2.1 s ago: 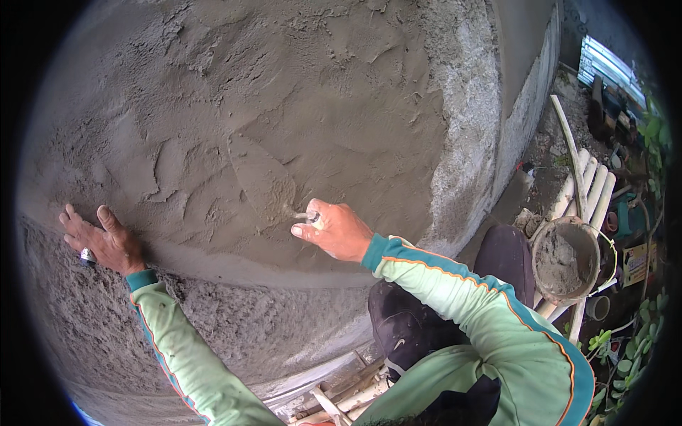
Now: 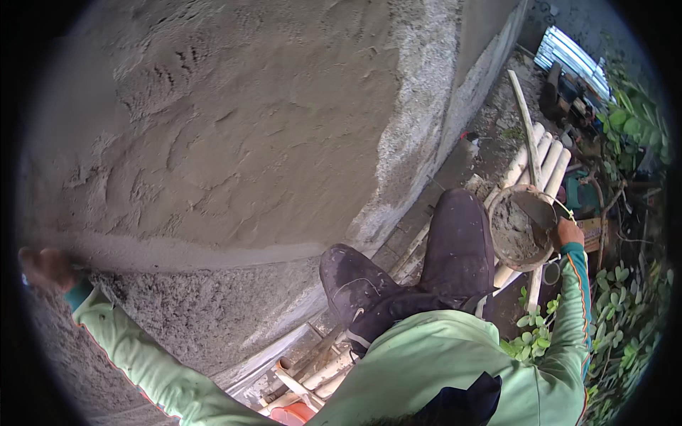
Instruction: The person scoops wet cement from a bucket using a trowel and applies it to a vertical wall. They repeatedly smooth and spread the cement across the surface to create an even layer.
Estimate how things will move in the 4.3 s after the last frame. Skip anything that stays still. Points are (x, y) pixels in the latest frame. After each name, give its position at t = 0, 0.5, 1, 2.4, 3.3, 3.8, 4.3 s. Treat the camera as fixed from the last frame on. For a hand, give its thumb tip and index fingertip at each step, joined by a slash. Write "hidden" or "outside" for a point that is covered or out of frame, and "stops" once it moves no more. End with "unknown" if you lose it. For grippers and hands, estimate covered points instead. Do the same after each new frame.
metal trowel with wooden handle: (543, 217) (510, 232) (505, 179) (222, 166) (208, 184) (124, 87) (261, 159)
right hand: (557, 225)/(560, 225) (515, 250)/(517, 250) (506, 210)/(504, 204) (274, 175)/(263, 147) (244, 167)/(247, 145) (174, 75)/(171, 47) (296, 145)/(301, 124)

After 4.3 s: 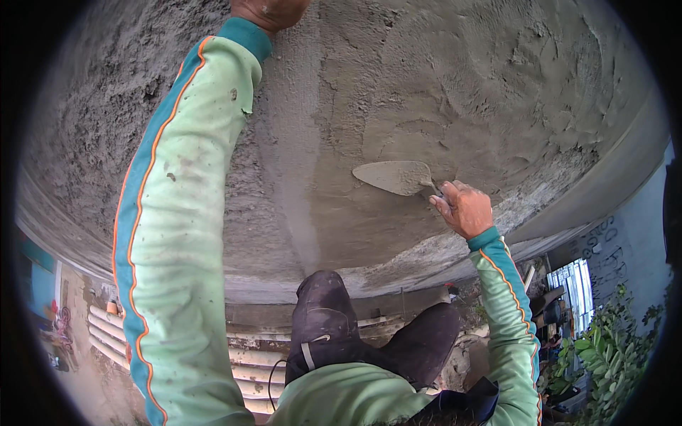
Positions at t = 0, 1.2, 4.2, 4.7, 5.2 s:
metal trowel with wooden handle: (404, 179) (482, 107) (444, 368) (456, 366) (474, 363)
right hand: (435, 198)/(448, 191) (490, 153)/(495, 152) (419, 381)/(422, 378) (448, 375)/(439, 378) (462, 370)/(460, 366)

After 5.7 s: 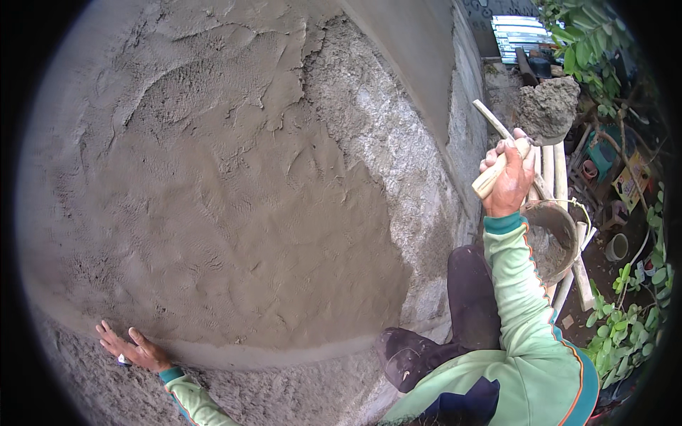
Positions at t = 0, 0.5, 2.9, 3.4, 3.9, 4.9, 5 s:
metal trowel with wooden handle: (543, 124) (331, 194) (540, 260) (532, 264) (535, 229) (383, 175) (381, 160)
right hand: (508, 147)/(512, 135) (337, 236)/(348, 218) (556, 281)/(552, 278) (541, 280)/(543, 288) (536, 248)/(530, 247) (385, 214)/(388, 208) (391, 181)/(386, 188)

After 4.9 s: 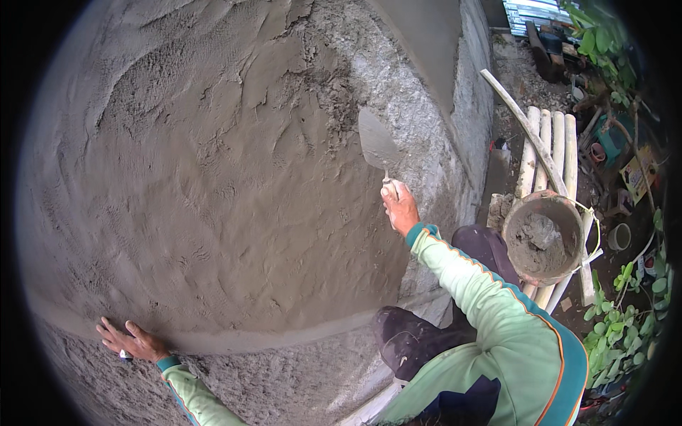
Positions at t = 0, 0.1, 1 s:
metal trowel with wooden handle: (380, 148) (378, 132) (354, 201)
right hand: (383, 190)/(386, 183) (390, 154)/(385, 161) (365, 218)/(370, 232)

